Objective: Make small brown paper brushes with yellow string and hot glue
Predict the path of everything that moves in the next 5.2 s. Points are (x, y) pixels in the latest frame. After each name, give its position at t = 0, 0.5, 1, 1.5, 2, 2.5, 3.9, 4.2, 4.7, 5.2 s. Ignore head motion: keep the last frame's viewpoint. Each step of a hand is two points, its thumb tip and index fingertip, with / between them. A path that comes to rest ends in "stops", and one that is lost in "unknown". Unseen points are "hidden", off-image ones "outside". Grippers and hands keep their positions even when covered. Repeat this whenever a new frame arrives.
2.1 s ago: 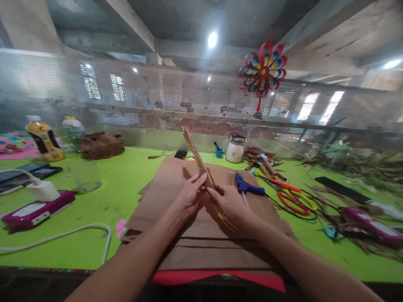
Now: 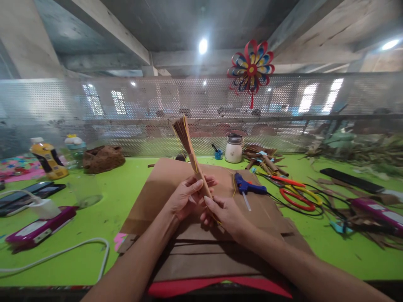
brown paper brush with yellow string: (198, 172) (201, 174) (201, 171) (199, 174) (198, 175) (197, 173) (194, 179) (193, 175) (189, 179) (187, 178)
left hand: (204, 184)/(206, 178) (206, 183)/(208, 176) (209, 186)/(209, 181) (206, 182)/(208, 177) (206, 180)/(207, 176) (204, 180)/(208, 183) (196, 177)/(200, 179) (197, 176)/(200, 179) (195, 180)/(194, 175) (190, 175)/(193, 171)
right hand: (205, 199)/(203, 209) (206, 200)/(205, 214) (206, 201)/(207, 211) (203, 203)/(208, 215) (201, 206)/(205, 218) (200, 204)/(202, 214) (200, 208)/(202, 226) (203, 207)/(207, 221) (202, 213)/(206, 215) (204, 211)/(206, 225)

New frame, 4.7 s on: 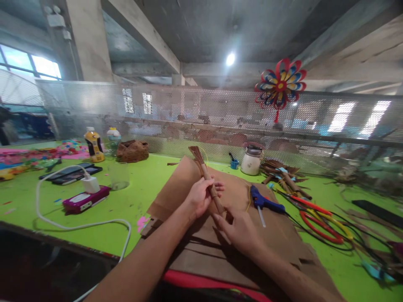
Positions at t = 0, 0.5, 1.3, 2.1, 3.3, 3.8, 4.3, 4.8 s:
brown paper brush with yellow string: (208, 180) (207, 179) (207, 179) (219, 175) (209, 171) (207, 172) (205, 171) (202, 171)
left hand: (214, 182)/(214, 177) (210, 176)/(213, 173) (212, 176)/(212, 174) (218, 180)/(224, 178) (220, 178)/(217, 175) (217, 176)/(215, 175) (215, 175)/(213, 174) (211, 175)/(209, 175)
right hand: (217, 215)/(220, 217) (221, 212)/(221, 227) (224, 206)/(225, 201) (227, 204)/(223, 207) (225, 203)/(217, 202) (226, 206)/(226, 209) stops

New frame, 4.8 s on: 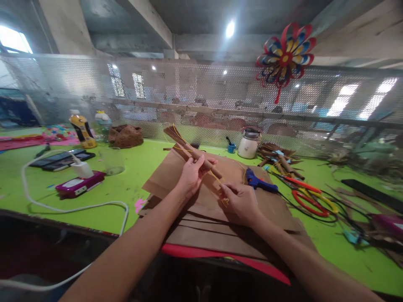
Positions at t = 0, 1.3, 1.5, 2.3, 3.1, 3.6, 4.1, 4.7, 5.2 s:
brown paper brush with yellow string: (196, 154) (201, 157) (201, 158) (205, 159) (201, 160) (202, 158) (202, 160) (214, 163) (236, 167)
left hand: (206, 158)/(203, 158) (210, 162)/(209, 164) (210, 162)/(209, 165) (210, 165)/(212, 163) (203, 161)/(205, 159) (207, 160)/(207, 159) (206, 160)/(208, 159) (218, 165)/(221, 166) (228, 181)/(232, 184)
right hand: (221, 187)/(219, 192) (223, 195)/(220, 191) (222, 196)/(220, 189) (221, 201)/(219, 196) (216, 213)/(224, 222) (210, 201)/(205, 195) (208, 213)/(208, 223) (238, 169)/(237, 178) (263, 151)/(259, 157)

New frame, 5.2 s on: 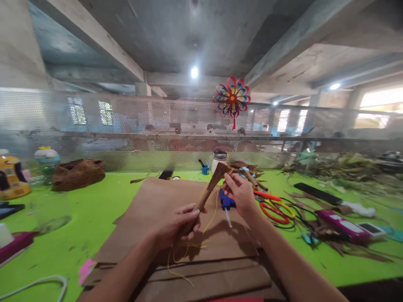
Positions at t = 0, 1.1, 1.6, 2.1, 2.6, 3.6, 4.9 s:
brown paper brush with yellow string: (205, 195) (206, 196) (202, 194) (210, 201) (189, 187) (177, 193) (187, 183)
left hand: (199, 212)/(204, 214) (199, 213)/(206, 215) (200, 210)/(202, 208) (205, 215)/(207, 211) (189, 198)/(196, 198) (180, 193)/(183, 188) (192, 199)/(184, 198)
right hand: (226, 176)/(224, 181) (233, 177)/(233, 177) (226, 179)/(227, 174) (227, 177)/(232, 164) (207, 198)/(203, 203) (176, 233)/(176, 254) (199, 211)/(201, 220)

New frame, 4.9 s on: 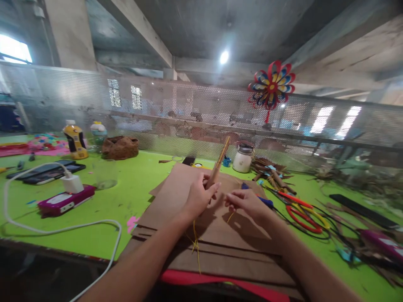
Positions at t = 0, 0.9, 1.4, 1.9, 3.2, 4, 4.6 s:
brown paper brush with yellow string: (217, 168) (203, 180) (201, 178) hidden hidden (151, 185) (151, 185)
left hand: (220, 184)/(212, 181) (204, 180)/(209, 180) (203, 179)/(202, 180) unknown
right hand: (227, 196)/(226, 205) (220, 214)/(218, 218) (220, 214)/(219, 220) (220, 215)/(219, 220) (220, 212)/(218, 213) (221, 212)/(219, 216) (219, 229)/(218, 223)

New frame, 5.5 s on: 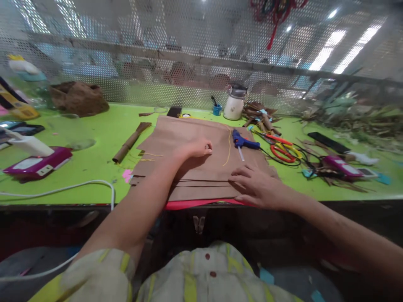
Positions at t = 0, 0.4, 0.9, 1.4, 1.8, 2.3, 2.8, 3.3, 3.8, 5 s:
left hand: (210, 152)/(211, 151) (202, 166)/(204, 160) (192, 181)/(195, 177) (156, 169)/(170, 162) (131, 175)/(147, 166) unknown
right hand: (240, 200)/(230, 186) (239, 189)/(233, 178) (254, 174)/(249, 177) (257, 175)/(250, 175) (261, 181)/(254, 180) (231, 167)/(226, 166) (244, 149)/(242, 152) (246, 178)/(236, 175) (259, 179)/(244, 171) (258, 165)/(252, 164)

